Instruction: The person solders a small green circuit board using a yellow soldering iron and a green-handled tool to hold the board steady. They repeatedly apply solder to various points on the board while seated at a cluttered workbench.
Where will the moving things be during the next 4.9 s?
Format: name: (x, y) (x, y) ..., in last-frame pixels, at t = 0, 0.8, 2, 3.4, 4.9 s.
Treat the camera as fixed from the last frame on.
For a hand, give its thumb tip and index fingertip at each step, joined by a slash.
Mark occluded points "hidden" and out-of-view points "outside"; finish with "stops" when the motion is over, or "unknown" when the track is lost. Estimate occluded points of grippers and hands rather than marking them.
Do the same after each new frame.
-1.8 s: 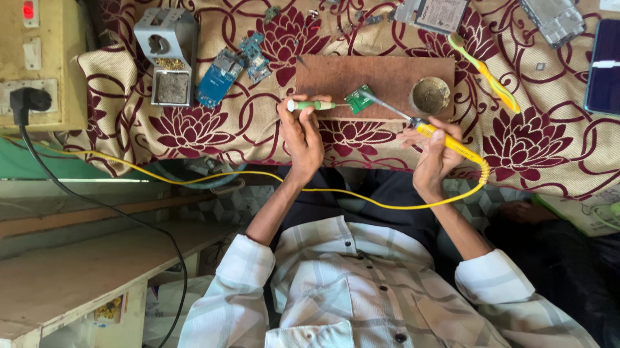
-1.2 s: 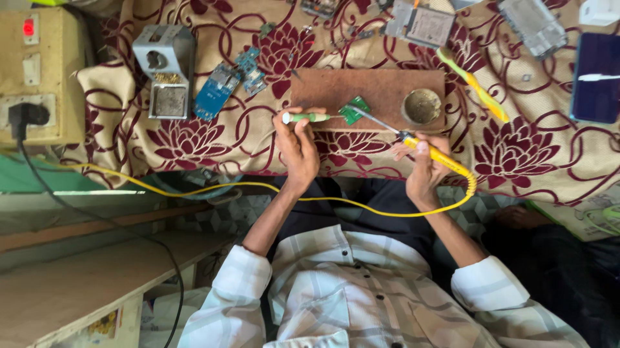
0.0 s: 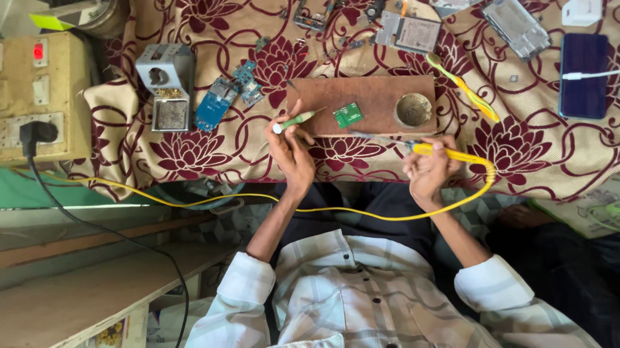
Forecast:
yellow soldering iron: (426, 149) (426, 142) (424, 144) (423, 136) (430, 141)
green-handled screwdriver: (298, 120) (297, 125) (299, 123) (295, 121) (310, 126)
left hand: (289, 126)/(290, 121) (289, 133)/(290, 126) (290, 128)/(288, 119) (282, 127)/(284, 118) (300, 130)/(302, 123)
right hand: (442, 142)/(430, 142) (443, 141)/(429, 136) (442, 142)/(426, 137) (437, 137)/(424, 129) (444, 144)/(434, 134)

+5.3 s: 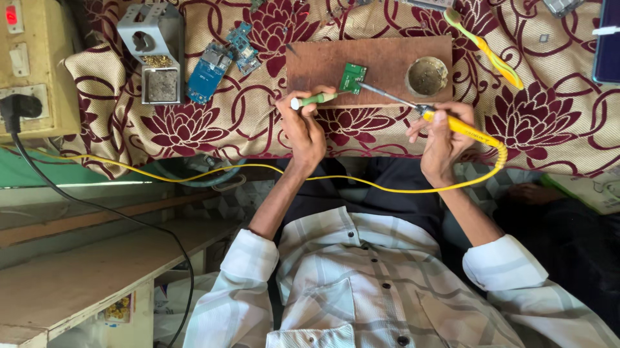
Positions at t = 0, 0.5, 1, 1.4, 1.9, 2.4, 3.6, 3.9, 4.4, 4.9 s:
yellow soldering iron: (438, 117) (440, 114) (440, 114) (440, 114) (433, 124) (425, 121) (417, 40) (423, 52) (414, 48) (415, 54)
left hand: (307, 100)/(306, 94) (306, 101)/(306, 96) (306, 102)/(307, 95) (310, 101)/(309, 96) (310, 100)/(310, 96) (309, 101)/(310, 95) (305, 99)/(307, 89) (306, 100)/(310, 89) (305, 102)/(310, 85) (309, 92)/(316, 83)
right hand: (443, 113)/(441, 107) (451, 112)/(443, 104) (451, 111)/(444, 106) (450, 112)/(444, 107) (436, 118)/(436, 120) (430, 111)/(432, 125) (420, 35)/(437, 25) (418, 42)/(434, 64) (408, 43)/(418, 57) (406, 43)/(421, 68)

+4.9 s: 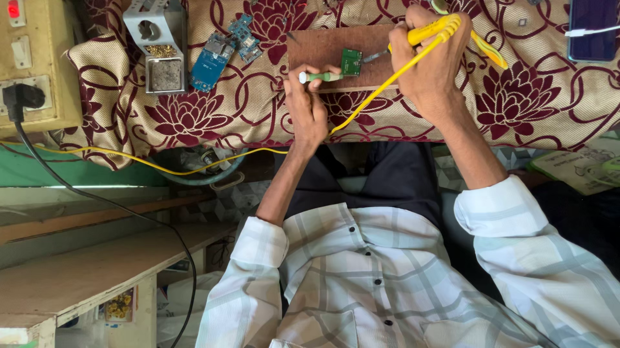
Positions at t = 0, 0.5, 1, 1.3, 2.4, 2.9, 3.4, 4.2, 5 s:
yellow soldering iron: (410, 38) (406, 39) (407, 39) (405, 39) (403, 44) (400, 47) (396, 49) (428, 50) (514, 97)
green-handled screwdriver: (323, 77) (318, 75) (321, 72) (320, 72) (328, 70) (324, 64) (325, 64) (327, 69) (324, 75)
left hand: (310, 79)/(317, 70) (306, 73)/(309, 66) (309, 74)/(313, 64) (306, 75)/(312, 62) (314, 71)/(322, 58) (310, 70)/(316, 50) (314, 74)/(314, 52) (315, 73)/(319, 59) (315, 76)/(316, 68)
right hand: (401, 28)/(415, 51) (397, 34)/(409, 50) (395, 31)/(405, 47) (404, 39)/(399, 33) (395, 48)/(408, 47) unknown

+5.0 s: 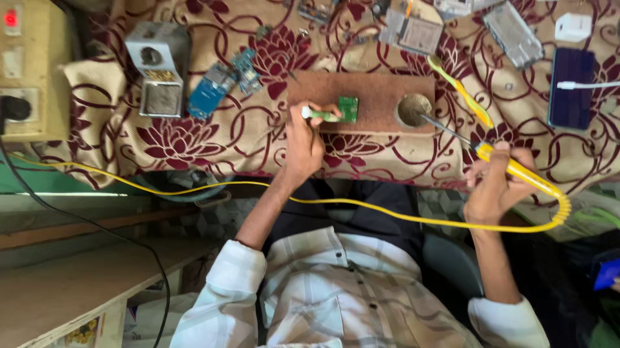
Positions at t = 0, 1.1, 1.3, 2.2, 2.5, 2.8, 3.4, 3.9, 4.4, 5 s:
yellow soldering iron: (494, 158) (426, 152) (424, 150) (426, 151) (424, 146) (424, 149) (423, 150) (409, 159) (410, 148) (411, 101)
left hand: (313, 116)/(315, 109) (314, 117)/(317, 109) (315, 115)/(315, 109) (315, 120)/(318, 111) (315, 118)/(317, 110) (313, 124)/(317, 113) (311, 127)/(315, 111) (312, 123)/(315, 111) (312, 128)/(318, 109) (315, 124)/(318, 110)
right hand: (502, 145)/(497, 157) (425, 151)/(431, 141) (429, 149)/(429, 141) (431, 148)/(430, 149) (428, 149)/(427, 148) (427, 147)/(428, 148) (421, 146)/(428, 150) (403, 152)/(411, 157) (404, 137)/(418, 156) (409, 97)/(418, 90)

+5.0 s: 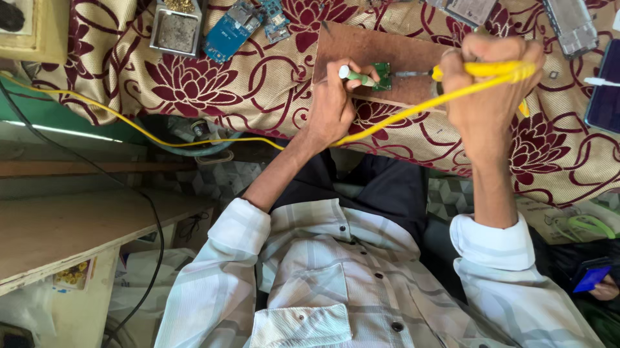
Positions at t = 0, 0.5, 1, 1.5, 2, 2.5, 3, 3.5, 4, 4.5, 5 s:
yellow soldering iron: (460, 71) (468, 51) (469, 75) (501, 120) (520, 148) (501, 168) (493, 169) (487, 172) (506, 168) (495, 168) (490, 171)
green-handled screwdriver: (357, 77) (360, 78) (358, 75) (358, 76) (357, 76) (341, 65) (350, 72) (352, 60) (355, 78) (353, 79) (344, 73)
small green circuit board: (382, 76) (382, 76) (382, 76) (382, 76) (382, 76) (384, 69) (388, 71) (386, 71) (395, 74) (396, 75) (391, 71)
left hand: (344, 86)/(352, 69) (346, 84)/(353, 67) (341, 87)/(354, 65) (342, 84)/(352, 66) (341, 82)/(350, 68) (334, 67)/(333, 56) (344, 70)/(342, 61) (344, 65)/(347, 52) (345, 77)/(349, 67) (344, 80)/(346, 72) (336, 74)/(338, 67)
right hand: (459, 66)/(472, 58) (467, 52)/(474, 47) (470, 73)/(476, 62) (506, 111)/(512, 120) (514, 151)/(532, 145) (501, 164)/(508, 164) (488, 167)/(504, 163) (488, 170)/(496, 167) (504, 165)/(519, 161) (491, 170)/(507, 163) (482, 174)/(498, 167)

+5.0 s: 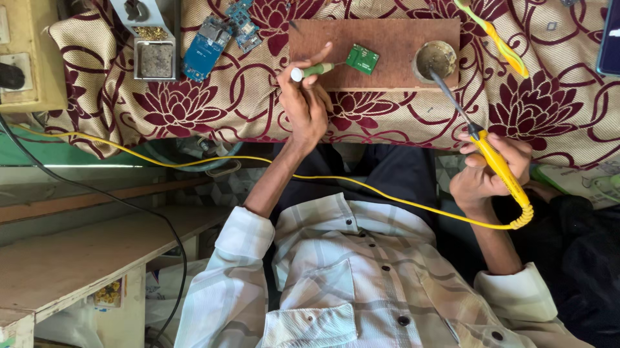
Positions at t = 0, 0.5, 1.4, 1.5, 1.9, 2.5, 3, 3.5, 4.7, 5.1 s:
yellow soldering iron: (484, 145) (486, 141) (493, 123) (493, 120) (506, 120) (529, 108) (455, 114) (444, 122) (450, 110) (453, 110)
green-handled screwdriver: (315, 71) (318, 70) (320, 72) (320, 74) (319, 74) (325, 69) (332, 67) (313, 49) (327, 68) (349, 21)
small green circuit board: (362, 59) (366, 58) (360, 60) (359, 60) (358, 61) (361, 60) (359, 53) (355, 48) (364, 53) (366, 51)
left hand: (308, 74)/(308, 66) (311, 75)/(311, 66) (315, 74)/(312, 65) (315, 75)/(310, 65) (312, 75)/(308, 65) (315, 73)/(316, 62) (325, 73)/(327, 66) (307, 61)/(304, 45) (318, 72)/(315, 58) (336, 37)/(332, 10)
right hand: (475, 149)/(494, 139) (478, 144)/(495, 135) (499, 128)/(506, 116) (497, 121)/(504, 114) (518, 117)/(518, 114) (524, 123)/(545, 107) (450, 121)/(466, 106) (441, 127)/(455, 115) (455, 121)/(459, 97) (459, 125)/(463, 97)

